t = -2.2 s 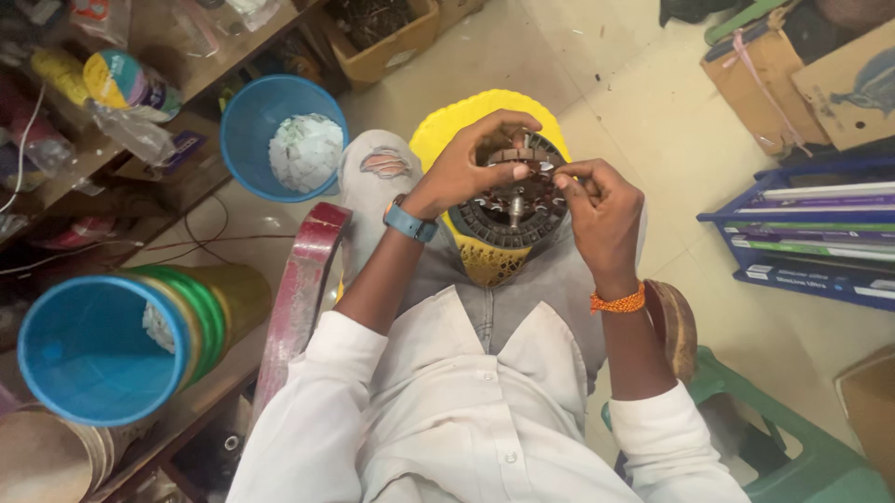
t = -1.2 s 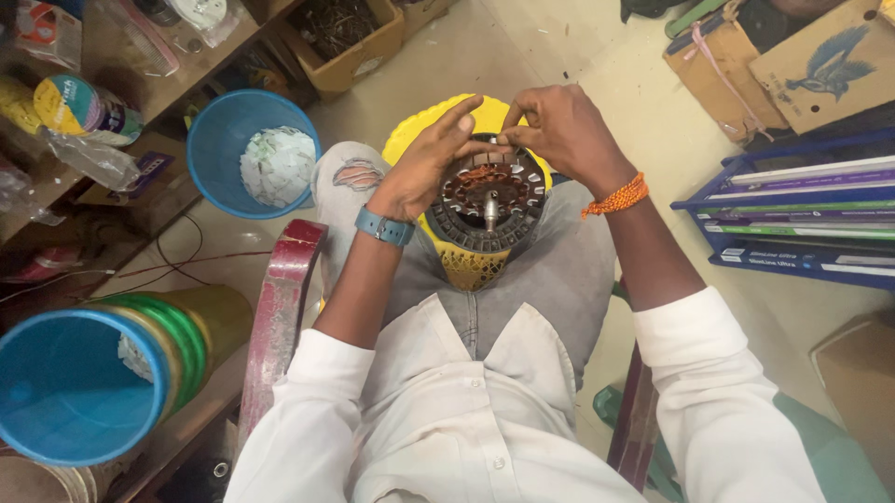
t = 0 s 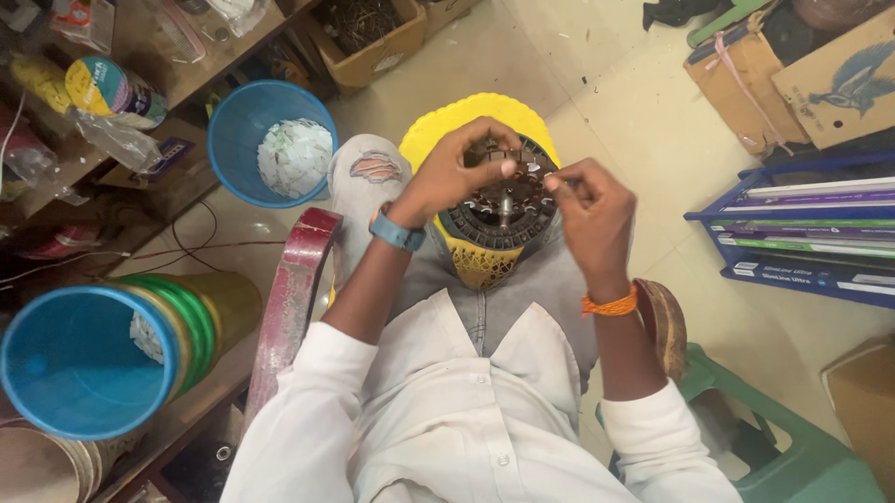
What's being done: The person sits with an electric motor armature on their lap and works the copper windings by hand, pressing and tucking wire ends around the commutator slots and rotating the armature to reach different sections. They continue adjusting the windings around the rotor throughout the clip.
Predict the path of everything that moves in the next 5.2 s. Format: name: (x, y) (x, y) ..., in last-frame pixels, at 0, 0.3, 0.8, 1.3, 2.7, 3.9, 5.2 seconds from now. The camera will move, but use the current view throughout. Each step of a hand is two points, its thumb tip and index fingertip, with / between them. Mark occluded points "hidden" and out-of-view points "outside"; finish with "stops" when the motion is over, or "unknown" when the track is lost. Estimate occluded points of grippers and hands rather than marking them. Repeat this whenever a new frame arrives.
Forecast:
left hand: (512, 168)/(512, 151) (525, 171)/(524, 150) (524, 173)/(518, 154) (507, 148)/(505, 103) (511, 138)/(513, 128) (523, 170)/(520, 148) (507, 132)/(507, 99)
right hand: (552, 180)/(558, 184) (562, 178)/(570, 182) (545, 148)/(552, 145) (516, 139)/(523, 130) (504, 196)/(506, 203) (556, 146)/(560, 144) (511, 134)/(524, 131)

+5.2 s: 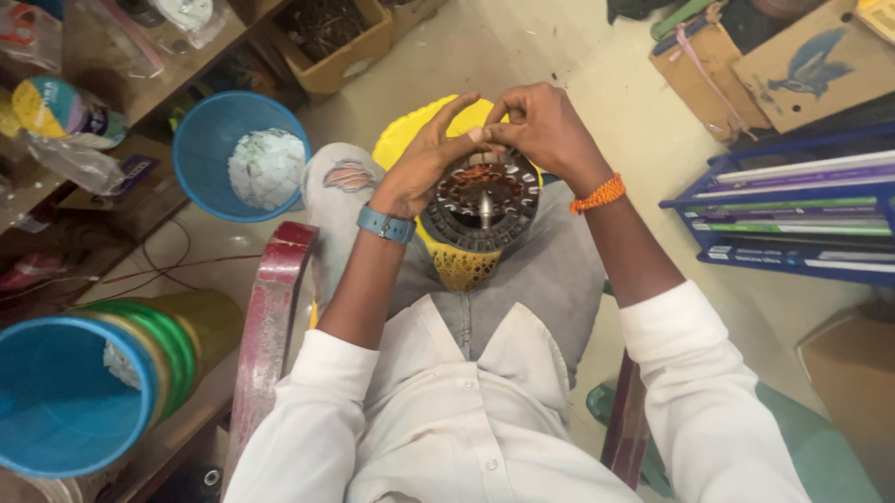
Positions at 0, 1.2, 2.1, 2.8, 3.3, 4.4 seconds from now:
left hand: (480, 133)/(478, 100) (501, 173)/(497, 148) (478, 136)/(491, 118) (485, 145)/(485, 137) (498, 184)/(497, 143) (479, 143)/(479, 100)
right hand: (485, 135)/(497, 131) (534, 177)/(536, 174) (497, 140)/(509, 130) (486, 178)/(500, 181) (540, 193)/(546, 196) (484, 135)/(502, 122)

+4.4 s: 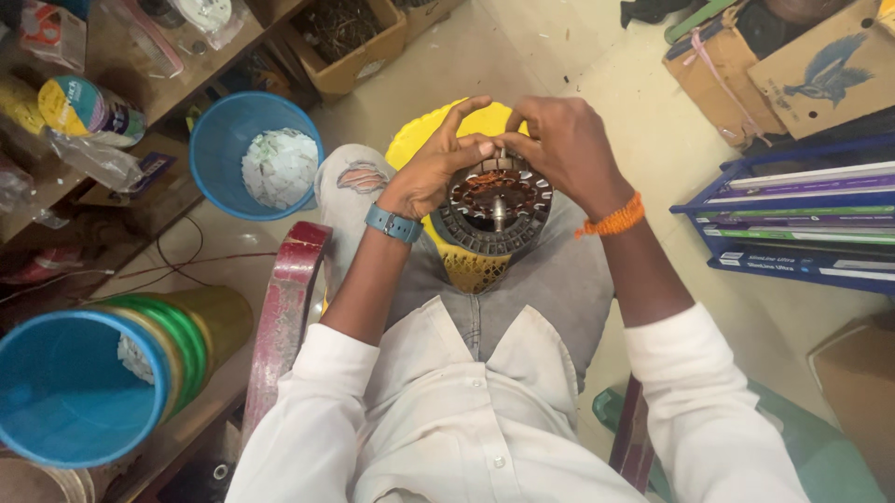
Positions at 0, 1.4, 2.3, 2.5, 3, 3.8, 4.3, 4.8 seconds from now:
left hand: (492, 146)/(491, 103) (512, 188)/(506, 155) (488, 146)/(491, 116) (490, 145)/(488, 107) (495, 150)/(501, 142) (486, 171)/(496, 147) (482, 175)/(491, 138) (483, 178)/(504, 141)
right hand: (497, 138)/(515, 126) (546, 196)/(545, 193) (502, 144)/(519, 134) (496, 138)/(513, 125) (501, 183)/(510, 179) (496, 194)/(501, 194) (500, 187)/(505, 185) (537, 125)/(537, 129)

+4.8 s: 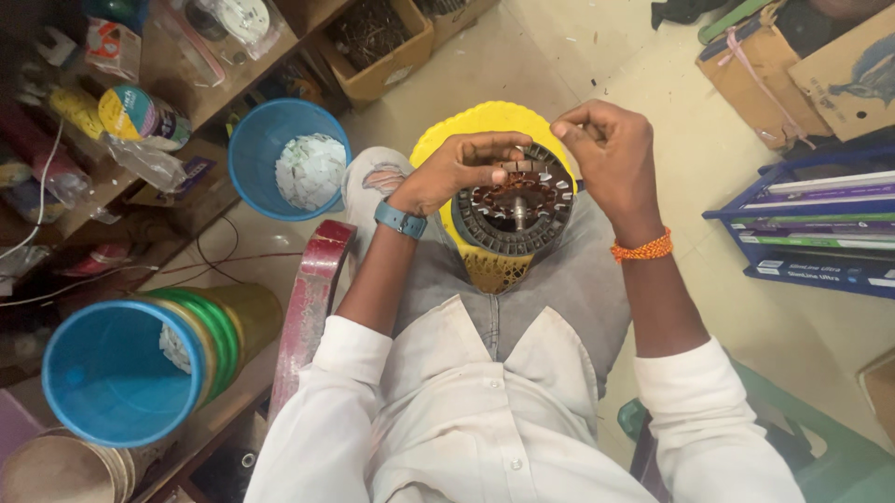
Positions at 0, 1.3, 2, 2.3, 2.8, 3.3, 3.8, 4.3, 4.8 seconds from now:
left hand: (505, 180)/(527, 143) (515, 177)/(537, 153) (529, 183)/(528, 161) (504, 138)/(519, 122) (516, 147)/(532, 114) (510, 137)/(532, 101) (518, 128)/(538, 94) (524, 153)/(545, 135) (526, 178)/(532, 141)
right hand: (559, 126)/(560, 131) (571, 188)/(577, 198) (559, 155)/(567, 150) (531, 150)/(541, 140) (517, 168)/(529, 159) (525, 158)/(538, 152) (527, 123)/(540, 125) (524, 185)/(539, 186) (564, 190)/(566, 187)

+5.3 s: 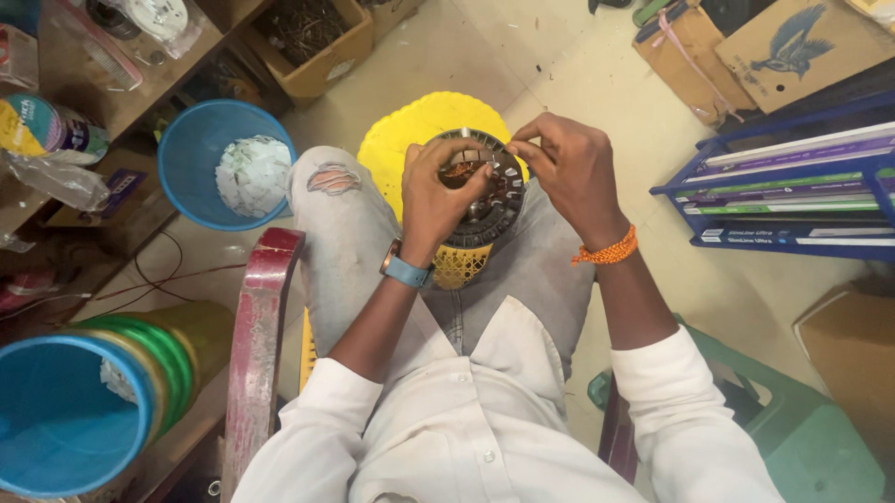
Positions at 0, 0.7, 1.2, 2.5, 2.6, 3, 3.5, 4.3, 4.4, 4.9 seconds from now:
left hand: (489, 172)/(477, 151) (466, 136)/(460, 82) (472, 137)/(478, 130) (490, 171)/(481, 154) (490, 171)/(481, 152) (461, 137)/(478, 130) (465, 139)/(461, 82) (483, 175)/(485, 132) (489, 176)/(484, 138) (486, 171)/(479, 149)
right hand: (511, 146)/(524, 140) (472, 128)/(491, 113) (477, 189)/(488, 188) (502, 154)/(523, 153) (503, 153)/(524, 152) (481, 139)/(503, 128) (475, 138)/(492, 132) (523, 168)/(526, 167) (524, 166)/(529, 161) (488, 138)/(505, 133)

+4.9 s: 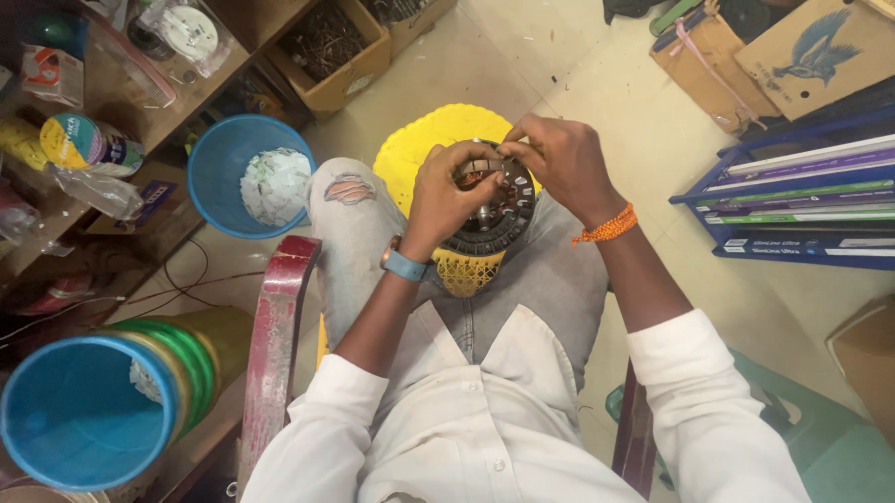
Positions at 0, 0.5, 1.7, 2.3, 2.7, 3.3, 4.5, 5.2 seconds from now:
left hand: (499, 180)/(491, 159) (476, 151)/(473, 94) (496, 183)/(493, 160) (482, 154)/(493, 128) (483, 154)/(487, 101) (485, 155)/(492, 145) (488, 139)/(497, 112) (482, 171)/(479, 165)
right hand: (500, 148)/(517, 143) (486, 143)/(507, 132) (545, 177)/(547, 176) (498, 150)/(512, 140) (490, 152)/(510, 142) (493, 215)/(505, 222) (483, 141)/(503, 126) (492, 195)/(509, 198)

